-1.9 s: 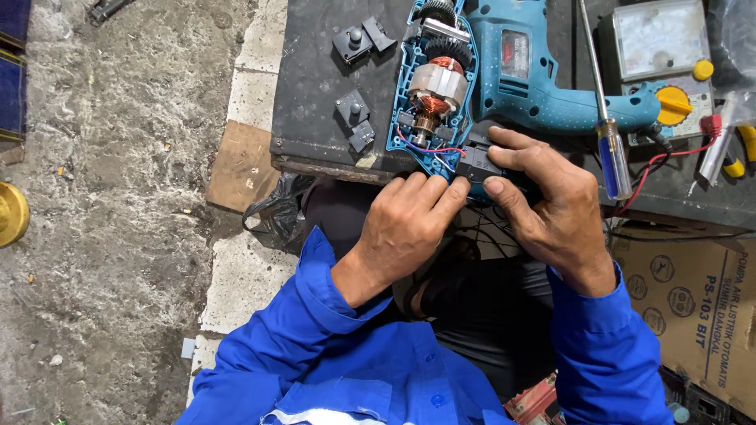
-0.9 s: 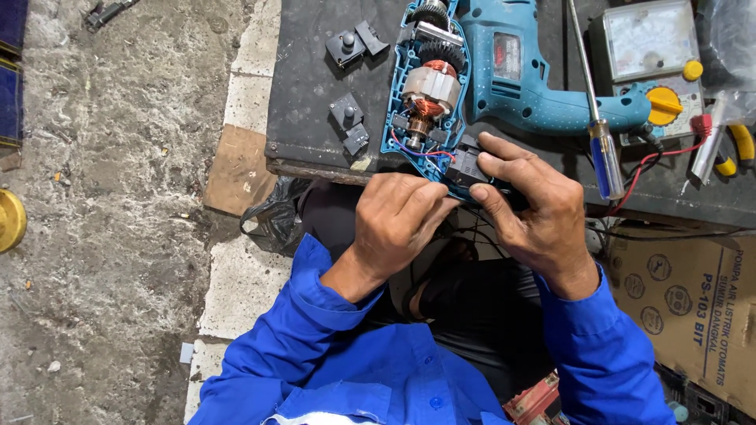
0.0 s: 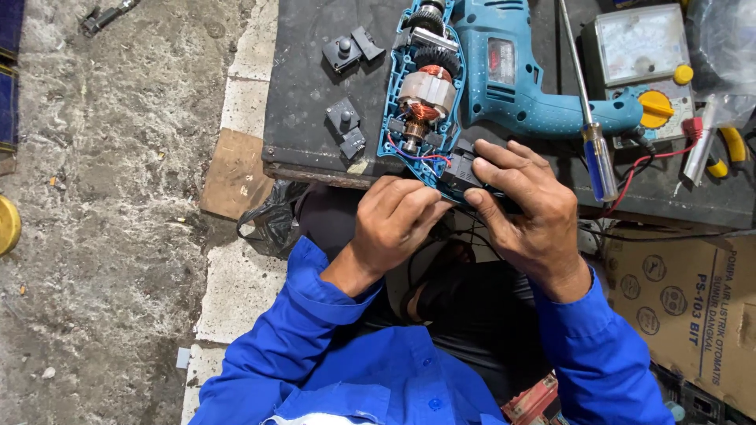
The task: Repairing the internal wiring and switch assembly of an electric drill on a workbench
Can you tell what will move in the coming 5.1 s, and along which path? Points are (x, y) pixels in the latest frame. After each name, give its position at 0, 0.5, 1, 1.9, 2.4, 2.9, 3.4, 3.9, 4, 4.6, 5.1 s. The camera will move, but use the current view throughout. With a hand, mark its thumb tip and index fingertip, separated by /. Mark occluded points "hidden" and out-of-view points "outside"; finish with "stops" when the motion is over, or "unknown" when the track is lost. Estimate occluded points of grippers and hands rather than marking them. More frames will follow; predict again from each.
black wired trigger switch: (461, 170) (459, 177) (467, 166) (479, 178) (479, 175) stops
left hand: (451, 200)/(439, 197) (446, 197)/(440, 189) (456, 198)/(477, 179) (459, 193)/(477, 181) stops
right hand: (470, 192)/(475, 168) (464, 201)/(473, 175) (465, 207)/(472, 173) (496, 202)/(494, 190) (497, 196)/(497, 201) (511, 189)/(501, 197) (501, 194)/(498, 202) (510, 193)/(498, 197) (507, 192)/(498, 197) (506, 196)/(496, 195) (477, 211)/(482, 176)

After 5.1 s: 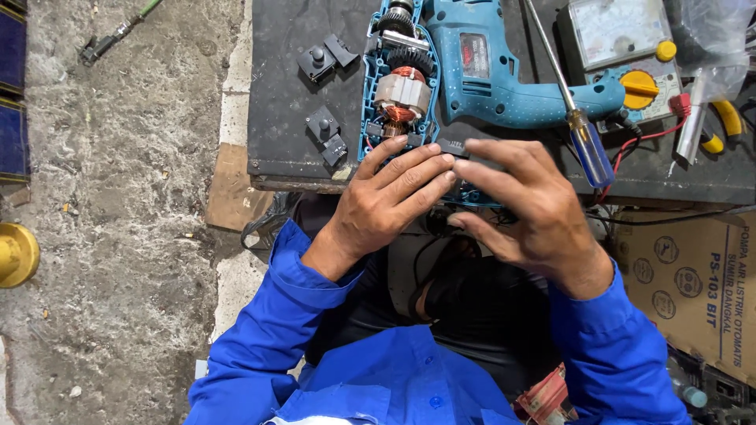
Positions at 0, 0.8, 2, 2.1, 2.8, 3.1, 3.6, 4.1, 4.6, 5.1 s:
open teal drill housing with exposed motor: (399, 113) (395, 113) (392, 140) stops
black wired trigger switch: (455, 165) (435, 173) (433, 204) (434, 202) (440, 201) (442, 199) (441, 200) (439, 203) (443, 206) (433, 204)
left hand: (443, 191)/(457, 174) (411, 220)/(414, 190) (412, 217)/(423, 209) (414, 218)/(423, 208) (417, 218)/(424, 204) (416, 217)/(426, 211) (415, 217)/(423, 214) (416, 215)/(419, 218) (420, 217)/(427, 202) (418, 219)/(427, 213)
right hand: (456, 206)/(458, 170) (449, 204)/(448, 178) (443, 233)/(442, 220) (444, 231)/(443, 220) (455, 226)/(448, 213) (458, 223)/(452, 208) (455, 224)/(450, 209) (451, 226)/(453, 209) (456, 222)/(456, 206) (448, 227)/(445, 215)

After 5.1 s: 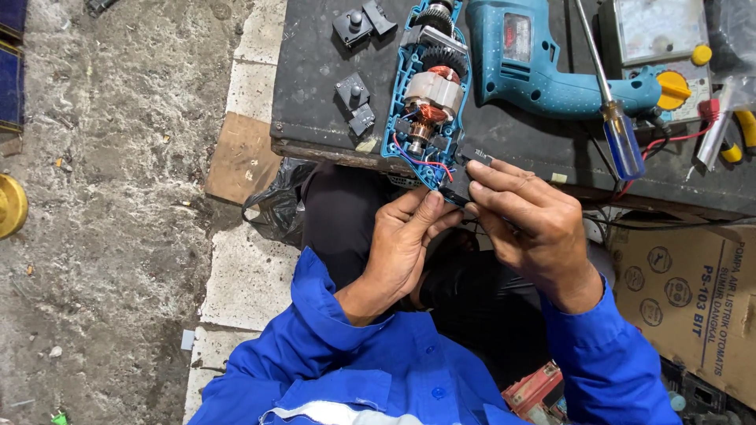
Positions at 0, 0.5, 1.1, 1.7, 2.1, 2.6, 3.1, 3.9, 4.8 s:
black wired trigger switch: (461, 182) (456, 182) (458, 179) (462, 180) (463, 183) (465, 183) (462, 181) (472, 172) (475, 175)
left hand: (440, 198)/(449, 193) (435, 199)/(443, 191) (442, 190)/(441, 182) (445, 187)/(443, 186) (448, 192)/(444, 184) (457, 198)/(446, 181) (457, 203)/(450, 178) (453, 213)/(452, 199) (431, 193)/(432, 179)
right hand: (473, 207)/(472, 193) (471, 205)/(465, 195) (468, 209)/(460, 193) (480, 210)/(474, 192) (478, 211)/(476, 193) (471, 214)/(480, 179) (472, 202)/(476, 168) (484, 192)/(482, 158) (482, 191)/(484, 158)

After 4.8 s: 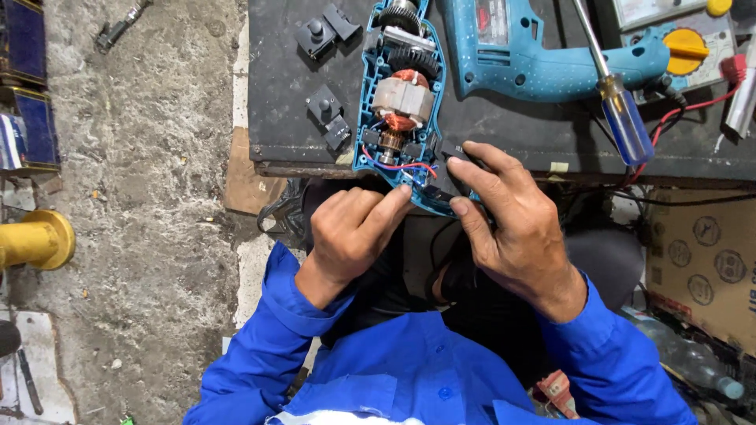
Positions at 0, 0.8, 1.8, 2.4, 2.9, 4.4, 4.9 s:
black wired trigger switch: (448, 181) (447, 174) (438, 181) (431, 189) stops
left hand: (408, 202)/(406, 188) (415, 205)/(413, 195) (408, 213)/(413, 201) (415, 209)/(423, 195) (414, 204)/(423, 182) (410, 207)/(424, 188) (410, 208)/(425, 188)
right hand: (458, 197)/(456, 162) (455, 194)/(455, 158) (447, 207)/(440, 178) (443, 216)/(436, 187) (444, 213)/(444, 183) (440, 214)/(438, 186) (435, 208)/(437, 187)

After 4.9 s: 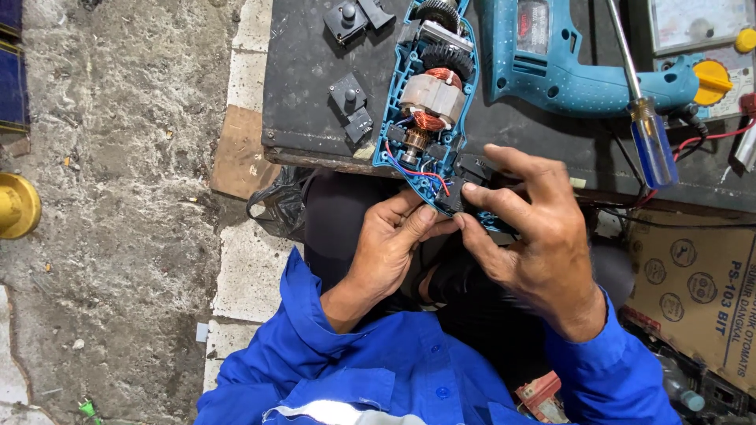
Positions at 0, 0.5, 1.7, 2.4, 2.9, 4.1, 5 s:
open teal drill housing with exposed motor: (425, 122) (428, 122) (447, 99) (451, 101) (450, 100) (444, 103) (441, 103)
left hand: (432, 211)/(446, 192) (445, 205)/(446, 192) (465, 139)/(480, 110) (472, 129)/(463, 130) (472, 134)/(471, 125) (466, 148)/(476, 128) (472, 145)/(471, 126)
right hand: (462, 214)/(467, 193) (460, 209)/(466, 198) (459, 213)/(477, 168) (463, 213)/(482, 149) (461, 216)/(477, 144) (459, 224)/(468, 155) (459, 220)/(468, 152)

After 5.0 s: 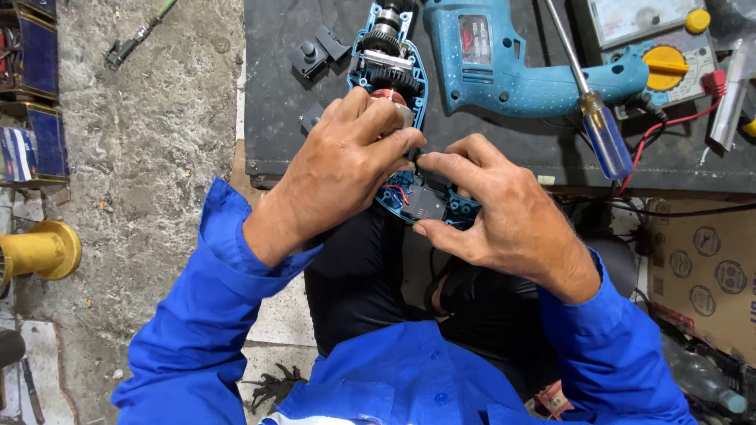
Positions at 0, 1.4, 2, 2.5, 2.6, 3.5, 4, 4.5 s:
open teal drill housing with exposed motor: (387, 120) (372, 136) (371, 136) (371, 136) (371, 137) (372, 135) (378, 137) (382, 133)
left hand: (419, 156)/(417, 138) (423, 200)/(438, 189) (422, 200)/(427, 196) (422, 197)/(435, 187) (423, 198)/(432, 184) (414, 200)/(408, 215) (367, 208)/(380, 212) (398, 157)/(408, 143)
right hand: (421, 227)/(422, 162) (424, 152)/(391, 138) (417, 164)/(418, 167) (426, 166)/(423, 165) (424, 166)/(423, 165) (415, 264)/(421, 160) (409, 241)/(419, 163) (412, 243)/(420, 160)

